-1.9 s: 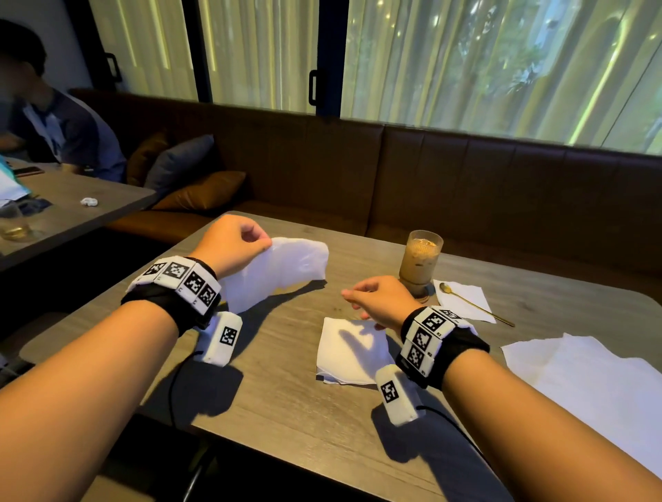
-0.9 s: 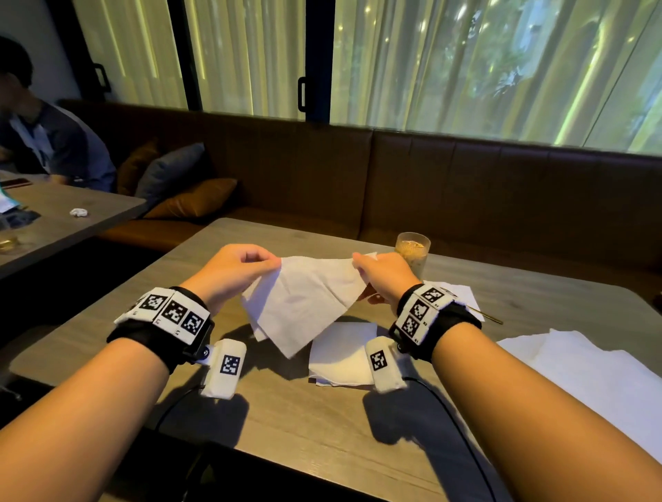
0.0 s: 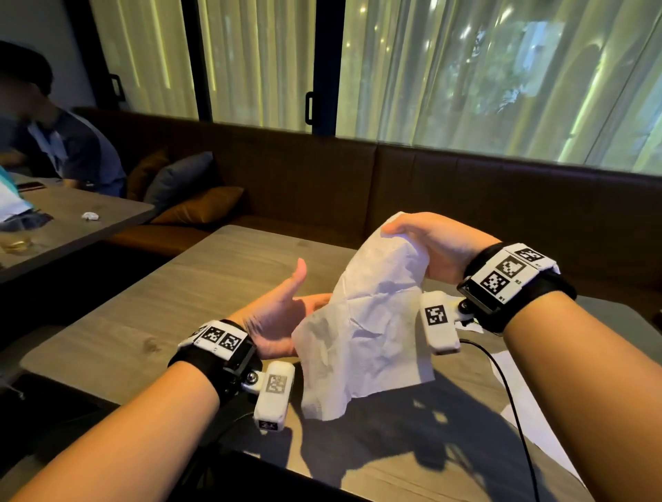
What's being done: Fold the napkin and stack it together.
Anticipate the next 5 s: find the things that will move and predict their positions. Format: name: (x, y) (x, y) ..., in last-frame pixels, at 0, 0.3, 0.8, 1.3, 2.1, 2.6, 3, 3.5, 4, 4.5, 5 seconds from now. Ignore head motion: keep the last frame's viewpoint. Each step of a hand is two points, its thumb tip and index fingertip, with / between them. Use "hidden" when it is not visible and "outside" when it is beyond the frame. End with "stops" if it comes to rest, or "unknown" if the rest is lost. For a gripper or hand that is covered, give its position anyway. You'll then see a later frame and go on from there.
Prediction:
white paper napkin: (367, 321) (372, 310) (357, 305) (341, 298) (346, 294) (364, 279) (359, 311) (352, 324) (340, 310) (332, 301) (354, 299)
left hand: (311, 263)/(358, 302) (344, 289)/(373, 306) (316, 266)/(312, 241) (316, 250)/(312, 222) (331, 253)/(335, 226) (320, 295)/(335, 311) (312, 278)/(315, 266) (300, 280)/(305, 272) (305, 234)/(284, 266) (336, 239)/(320, 261) (319, 244)/(317, 251)
right hand: (381, 232)/(376, 242) (387, 224)/(377, 235) (408, 251)/(397, 261) (390, 290)/(383, 281) (378, 271)/(375, 270) (393, 251)/(383, 243) (414, 288)/(409, 285) (412, 295)/(401, 290) (430, 306)/(405, 304) (339, 305)/(336, 300) (357, 273)/(347, 257)

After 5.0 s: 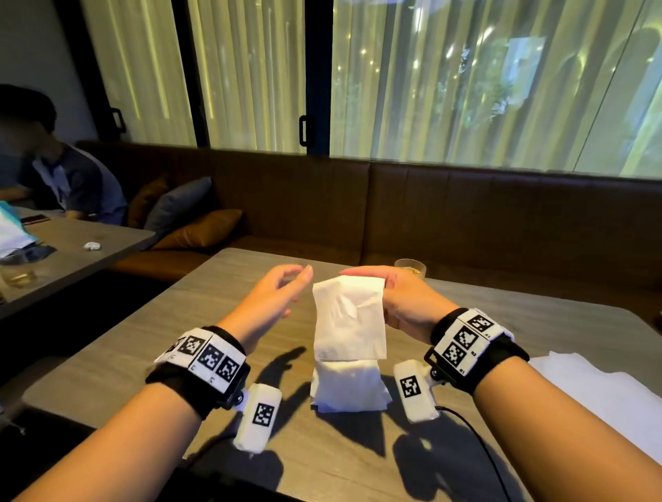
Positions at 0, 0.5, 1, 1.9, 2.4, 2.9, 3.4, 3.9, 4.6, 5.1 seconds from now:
white paper napkin: (350, 318) (348, 335) (350, 365) (361, 380) (372, 385) stops
white paper napkin: (605, 406) (605, 406) (605, 406) (605, 406) (605, 406) (605, 406) outside outside (624, 385) (574, 356)
left hand: (313, 266)/(313, 272) (328, 310)/(330, 321) (329, 348)/(318, 351) (362, 393)/(361, 357) (471, 395)/(455, 370) (559, 424)/(522, 383) (548, 410)/(522, 392) (533, 370)/(534, 381) (491, 293)/(491, 299) (466, 284)/(483, 293)
right hand: (351, 292)/(342, 276) (371, 307)/(360, 303) (364, 344)/(363, 352) (419, 367)/(425, 372) (601, 403)/(614, 412) (650, 437)/outside (657, 437)/outside (649, 432)/(660, 408) (551, 361)/(541, 374) (520, 349)/(493, 359)

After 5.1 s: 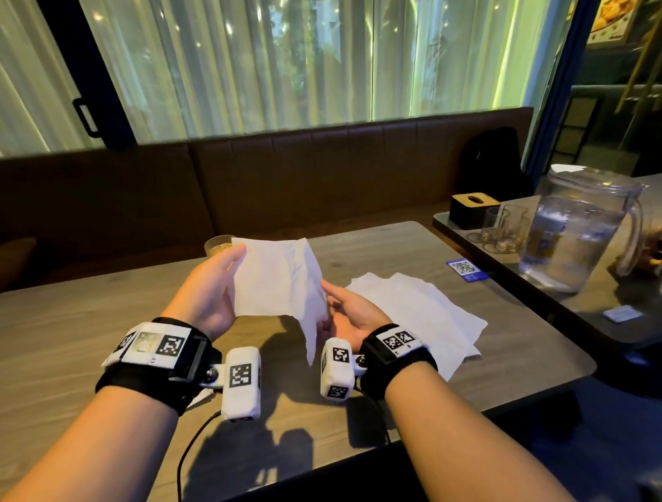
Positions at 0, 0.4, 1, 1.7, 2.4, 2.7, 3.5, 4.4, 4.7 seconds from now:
white paper napkin: (281, 282) (266, 301) (271, 306) (258, 296) (245, 287) (222, 306) (209, 343) (189, 355) (206, 372)
left hand: (242, 246)/(265, 248) (216, 266)/(236, 277) (221, 290)/(229, 283) (207, 298)/(216, 287) (189, 292)/(211, 291) (154, 272)/(201, 290) (188, 297)/(196, 283) (173, 278)/(172, 253) (179, 286)/(187, 279)
right hand: (314, 284)/(303, 300) (312, 287)/(304, 289) (328, 275)/(317, 273) (321, 279)/(305, 267) (306, 274)/(294, 273) (330, 303)/(301, 317) (319, 324)/(288, 321) (226, 328)/(223, 335) (226, 328)/(222, 335)

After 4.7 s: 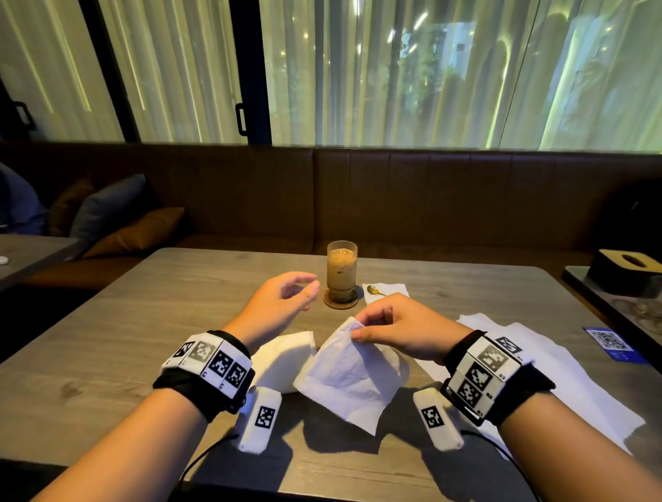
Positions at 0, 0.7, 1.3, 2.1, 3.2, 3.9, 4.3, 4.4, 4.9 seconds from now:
white paper napkin: (350, 373) (357, 365) (344, 367) (299, 357) (282, 363) (289, 366) stops
white paper napkin: (553, 378) (553, 378) (553, 378) (553, 378) (553, 378) (553, 378) (553, 378) (553, 378) (539, 385)
left hand: (318, 282)/(321, 276) (354, 338)/(364, 321) (339, 336)/(348, 334) (296, 313)/(305, 325) (272, 346)/(255, 313) (437, 366)/(424, 340) (475, 383)/(450, 342) (470, 373)/(441, 344) (469, 353)/(459, 355)
right hand: (352, 332)/(346, 337) (347, 310)/(339, 318) (339, 312)/(335, 315) (306, 331)/(304, 323) (306, 344)/(327, 356) (481, 363)/(491, 360) (506, 414)/(508, 372) (504, 418)/(507, 376) (499, 414)/(505, 378)

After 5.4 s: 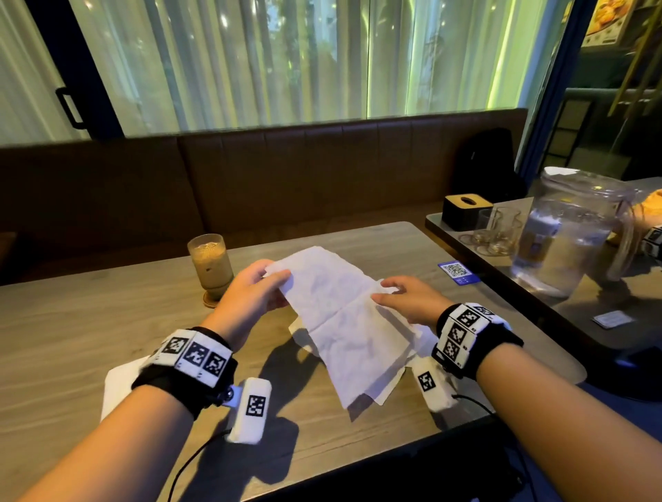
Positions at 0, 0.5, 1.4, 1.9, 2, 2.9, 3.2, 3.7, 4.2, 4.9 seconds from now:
white paper napkin: (343, 319) (250, 340) (196, 319) (207, 356) (202, 366) (202, 352) (174, 349) (162, 333) (174, 334) (183, 336)
left hand: (287, 269)/(293, 273) (184, 266)/(212, 268) (95, 295)/(141, 284) (205, 331)/(213, 308) (226, 343)/(232, 308) (197, 327)/(197, 332) (181, 316)/(185, 327) (162, 291)/(171, 284) (162, 296)/(159, 278) (186, 323)/(183, 295)
right hand: (371, 293)/(380, 283) (293, 306)/(289, 311) (268, 302)/(251, 300) (251, 301)/(243, 313) (248, 304)/(241, 316) (266, 292)/(262, 316) (252, 273)/(246, 273) (195, 296)/(202, 299) (205, 283)/(190, 318) (201, 306)/(204, 281)

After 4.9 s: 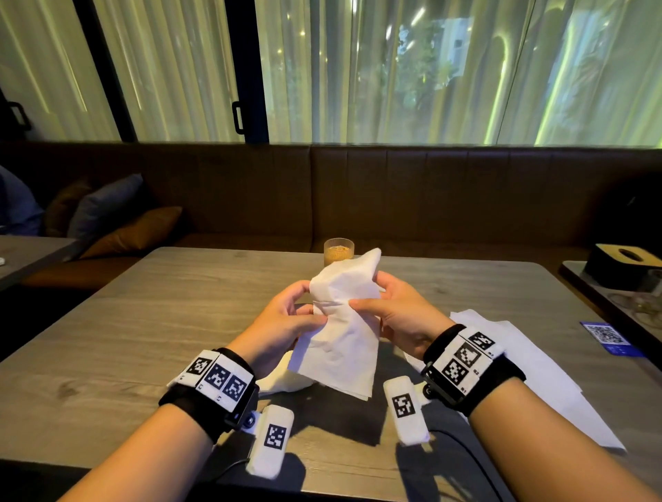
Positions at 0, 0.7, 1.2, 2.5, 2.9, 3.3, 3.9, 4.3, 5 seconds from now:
white paper napkin: (339, 326) (340, 340) (348, 316) (345, 350) (338, 342) (311, 339) (279, 359) (306, 371) (306, 371)
left hand: (333, 314)/(331, 289) (323, 311)/(323, 296) (318, 309)/(328, 304) (328, 324)/(338, 328) (313, 313)/(328, 312) (296, 337)/(293, 317) (256, 356)/(246, 344) (332, 335)/(312, 327) (445, 362)/(421, 342)
right hand: (347, 303)/(348, 281) (352, 321)/(347, 318) (371, 310)/(356, 302) (355, 339)/(341, 330) (374, 296)/(360, 301) (326, 330)/(325, 324) (323, 336)/(323, 332) (408, 334)/(408, 338) (493, 398)/(499, 356)

